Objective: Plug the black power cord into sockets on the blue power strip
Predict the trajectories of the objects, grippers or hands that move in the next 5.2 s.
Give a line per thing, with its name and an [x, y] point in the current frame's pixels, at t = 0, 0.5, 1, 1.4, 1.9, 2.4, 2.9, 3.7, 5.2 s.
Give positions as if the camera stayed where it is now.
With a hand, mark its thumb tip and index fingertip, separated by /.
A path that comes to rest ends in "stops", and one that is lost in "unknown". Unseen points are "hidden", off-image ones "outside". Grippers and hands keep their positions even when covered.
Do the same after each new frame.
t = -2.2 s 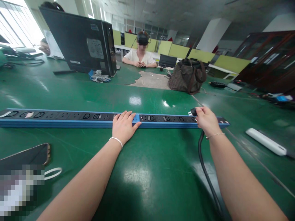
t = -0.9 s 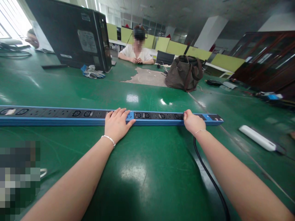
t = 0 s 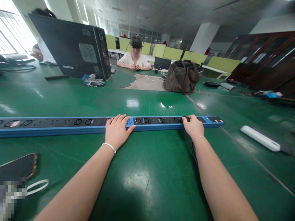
black power cord with plug: [193, 150] [196, 150] [214, 148] [219, 149] [219, 151] [215, 151] [215, 151] hidden hidden
right hand: [184, 118]/[187, 119] [190, 114]/[190, 116] [208, 114]/[208, 116] [204, 116]/[206, 117] [202, 117]/[205, 117] [202, 118]/[204, 118] [203, 117]/[205, 119] unknown

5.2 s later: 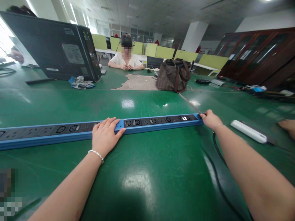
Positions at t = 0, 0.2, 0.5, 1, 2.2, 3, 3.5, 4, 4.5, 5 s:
black power cord with plug: hidden [219, 146] [216, 146] [215, 145] hidden [214, 146] [210, 146] [211, 146] [213, 146] [209, 145]

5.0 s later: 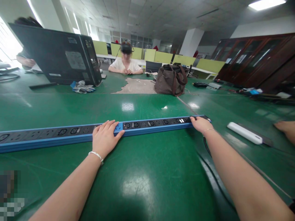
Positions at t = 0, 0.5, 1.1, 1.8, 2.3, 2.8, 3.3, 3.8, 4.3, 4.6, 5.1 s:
black power cord with plug: [206, 147] [207, 147] [210, 147] [198, 151] [195, 151] [195, 150] [194, 151] [192, 152] [184, 143] [185, 149] [178, 147]
right hand: [191, 118]/[194, 121] [191, 118]/[194, 122] [196, 115]/[193, 118] [176, 118]/[178, 125] [173, 118]/[177, 123] [174, 118]/[177, 125] [172, 119]/[177, 125] [172, 119]/[176, 124] [173, 119]/[174, 127] [175, 120]/[175, 126] [171, 114]/[170, 121]

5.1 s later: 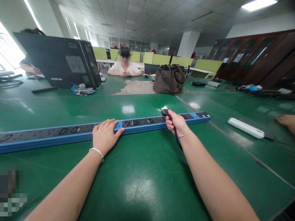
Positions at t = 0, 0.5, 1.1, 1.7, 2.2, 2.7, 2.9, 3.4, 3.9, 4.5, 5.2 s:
black power cord with plug: [178, 142] [155, 147] [154, 148] [157, 151] [154, 147] [152, 147] [151, 147] [153, 137] [127, 151] [120, 153] [121, 157]
right hand: [170, 110]/[169, 117] [147, 117]/[144, 123] [145, 118]/[143, 125] [145, 117]/[143, 126] [145, 118]/[143, 129] [146, 119]/[143, 126] [146, 119]/[144, 126] [150, 106]/[147, 117] [123, 120]/[118, 126] [119, 121]/[113, 129] [117, 132]/[112, 126]

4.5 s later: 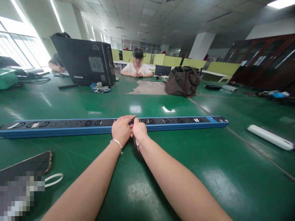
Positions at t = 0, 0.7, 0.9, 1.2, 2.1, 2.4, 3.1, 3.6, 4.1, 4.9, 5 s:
black power cord with plug: [136, 149] [138, 153] [138, 152] [138, 152] [138, 152] [142, 146] [163, 148] [160, 149] stops
left hand: [130, 123]/[134, 117] [128, 123]/[134, 117] [127, 122]/[129, 117] [123, 121]/[126, 117] [125, 120]/[128, 119] stops
right hand: [135, 119]/[130, 126] [135, 129]/[131, 123] [134, 126]/[130, 122] [134, 126]/[131, 123] [137, 124]/[132, 118] [140, 119]/[135, 112] [162, 119]/[160, 113] [163, 119]/[158, 115] [162, 121]/[156, 117] [160, 123]/[157, 118] [160, 123]/[157, 118]

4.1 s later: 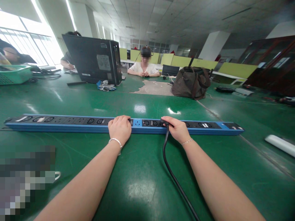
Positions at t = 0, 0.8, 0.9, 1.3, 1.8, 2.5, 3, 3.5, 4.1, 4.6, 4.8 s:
black power cord with plug: [164, 155] [164, 155] [164, 155] [163, 156] [163, 156] [163, 155] [166, 153] [214, 154] [206, 156] stops
right hand: [166, 123]/[161, 119] [164, 125]/[162, 120] [164, 125]/[162, 120] [164, 126]/[162, 119] [164, 126]/[162, 119] [163, 123]/[167, 127] [164, 119]/[166, 125] [205, 118]/[203, 125] [198, 123]/[198, 126] [196, 125]/[199, 125] [197, 125]/[196, 120]

